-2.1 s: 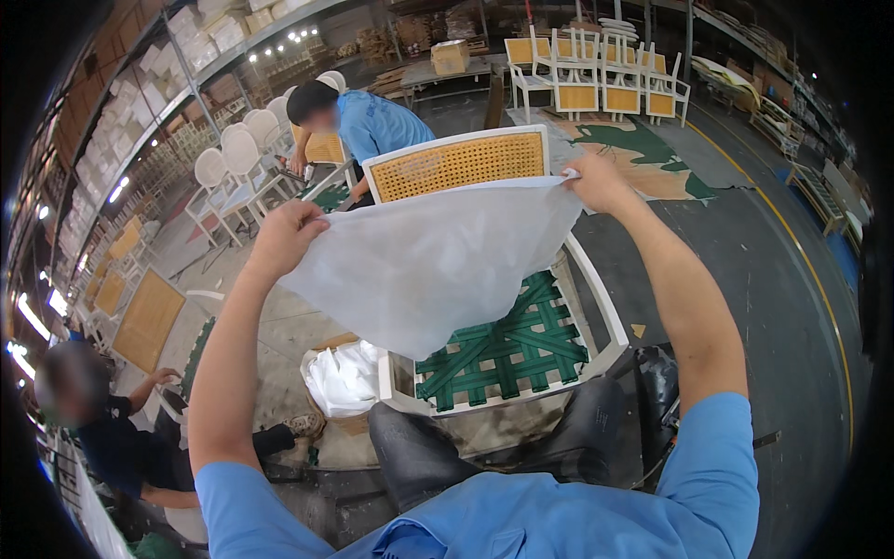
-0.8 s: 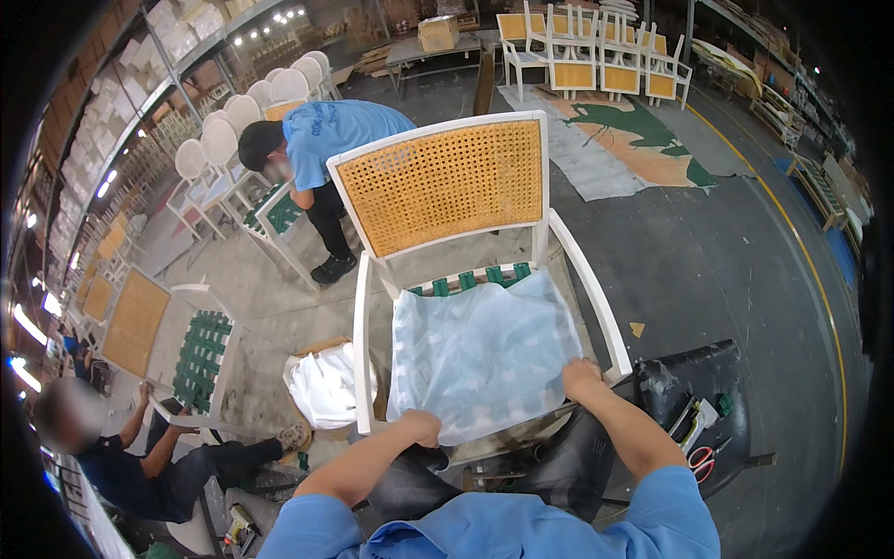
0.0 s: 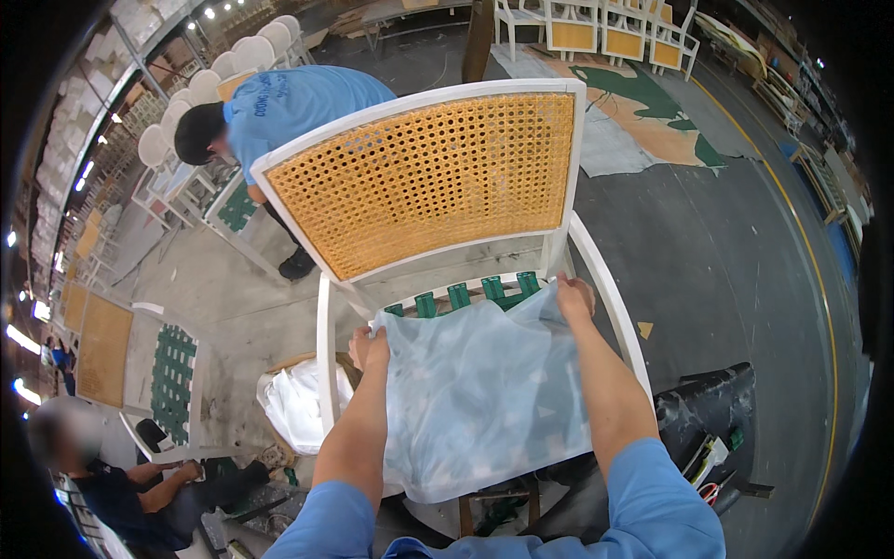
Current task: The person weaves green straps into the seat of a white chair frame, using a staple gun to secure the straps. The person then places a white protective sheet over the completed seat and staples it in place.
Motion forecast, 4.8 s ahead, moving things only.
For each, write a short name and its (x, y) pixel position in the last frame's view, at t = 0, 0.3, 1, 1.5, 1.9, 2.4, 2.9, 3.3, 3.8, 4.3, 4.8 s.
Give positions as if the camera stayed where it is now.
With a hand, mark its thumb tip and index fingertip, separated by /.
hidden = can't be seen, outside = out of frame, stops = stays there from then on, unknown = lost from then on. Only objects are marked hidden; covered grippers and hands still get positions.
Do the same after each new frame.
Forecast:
white translucent protective sheet: (478, 394) (483, 389) (476, 379) (456, 381) (475, 384) (477, 393) (484, 389) (489, 391) (486, 391) stops
left hand: (383, 327)/(368, 327) (367, 329)/(364, 333) (357, 331)/(352, 333) (423, 380)/(406, 357) (453, 420)/(441, 392) (436, 441)/(420, 414) (450, 460)/(440, 431) (498, 472)/(498, 446) (424, 439)/(410, 413) (427, 440)/(402, 416) (418, 431)/(391, 406)
right hand: (560, 277)/(571, 283) (565, 275)/(568, 279) (569, 274)/(574, 264) (543, 271)/(545, 282) (587, 287)/(592, 280) (558, 471)/(567, 448) (593, 447)/(591, 449) (623, 402)/(613, 404) (594, 404)/(586, 413) (597, 390)/(594, 400) (594, 389)/(592, 401)

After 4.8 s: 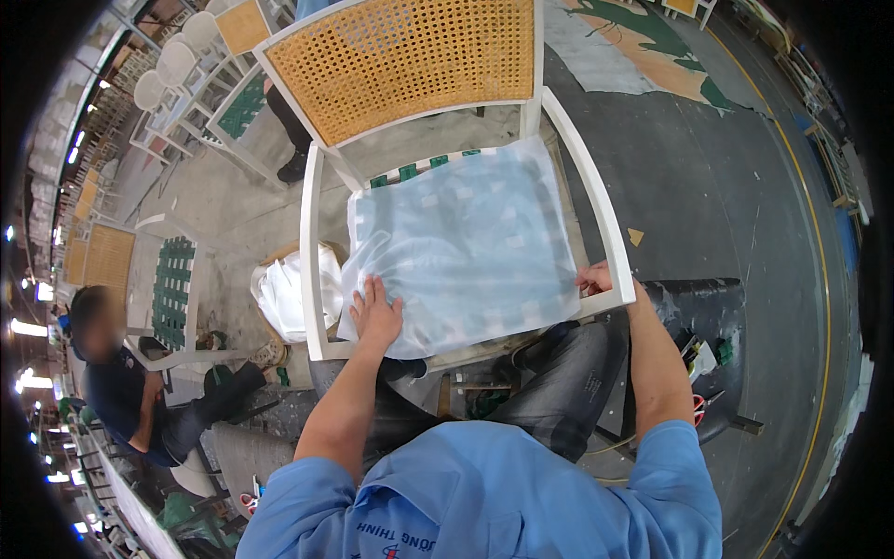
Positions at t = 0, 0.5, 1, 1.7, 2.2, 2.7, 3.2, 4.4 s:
left hand: (400, 298)/(375, 275) (410, 298)/(387, 272) (448, 321)/(441, 288) (447, 314)/(440, 284) (445, 260)/(439, 235) (456, 216)/(444, 189) (439, 200)/(427, 176) (432, 347)/(418, 312)
right hand: (577, 267)/(575, 282) (577, 271)/(577, 282) (578, 272)/(579, 282) (579, 272)/(578, 283) (547, 326)/(548, 309) (452, 374)/(453, 333) (457, 376)/(453, 333) (585, 359)/(592, 344)

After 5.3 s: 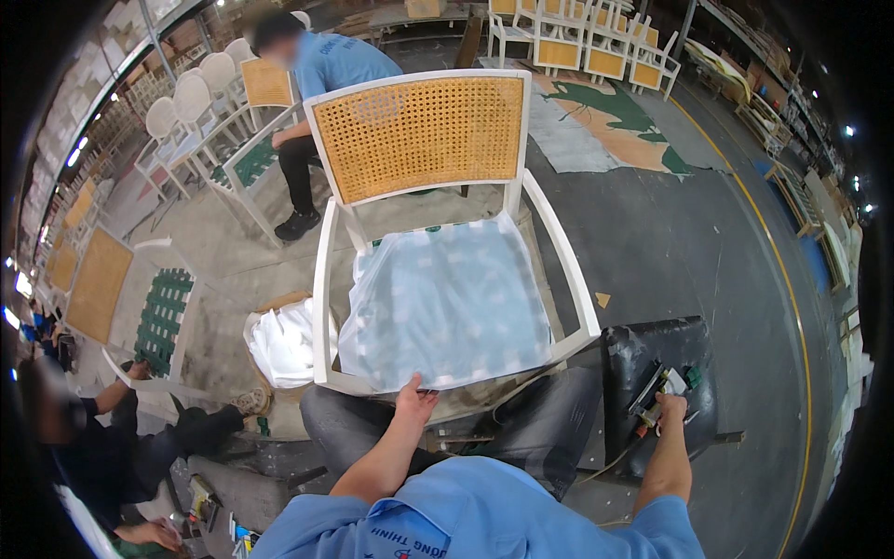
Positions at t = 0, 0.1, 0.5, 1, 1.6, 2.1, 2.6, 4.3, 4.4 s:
white translucent protective sheet: (447, 305) (441, 305) (440, 310) (425, 314) (427, 306) (426, 311) (427, 312) (419, 314) (417, 316)
gray pneumatic staple gun: (662, 390) (665, 387) (694, 367) (707, 287) (582, 270) (553, 260) (547, 259) (530, 246) (529, 250)
left hand: (421, 366)/(429, 371) (412, 367)/(419, 372) (410, 369)/(416, 373) (378, 367)/(387, 371) (460, 333)/(457, 316) (508, 269)/(511, 251) (510, 271)/(512, 252) (504, 271)/(499, 250) (504, 276)/(501, 255)
right hand: (663, 393)/(671, 397) (658, 394)/(667, 397) (692, 364)/(699, 355) (703, 283)/(703, 278) (571, 282)/(574, 264) (549, 276)/(542, 251) (552, 277)/(540, 254) (535, 264)/(529, 248) (537, 265)/(531, 251)

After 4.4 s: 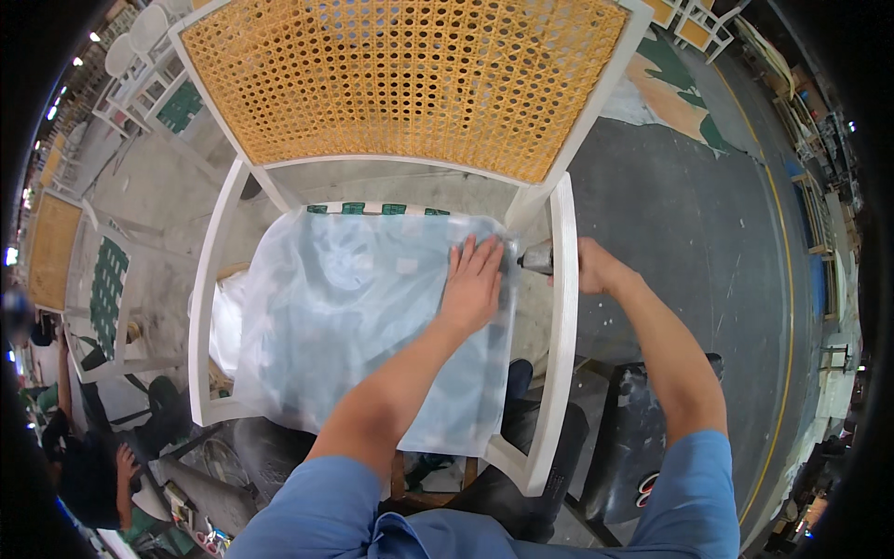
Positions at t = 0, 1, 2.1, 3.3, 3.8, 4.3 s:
white translucent protective sheet: (377, 327) (385, 328) hidden (389, 336) stops
gray pneumatic staple gun: (548, 259) (547, 277) (545, 309) (539, 342) (538, 359) (532, 375)
left hand: (504, 282)/(504, 249) (518, 337)/(518, 304) unknown
right hand: (553, 279)/(548, 252) (545, 307)/(537, 262) (546, 340)/(539, 292) (540, 371)/(528, 322) (543, 390)/(532, 342) (538, 399)/(522, 359)

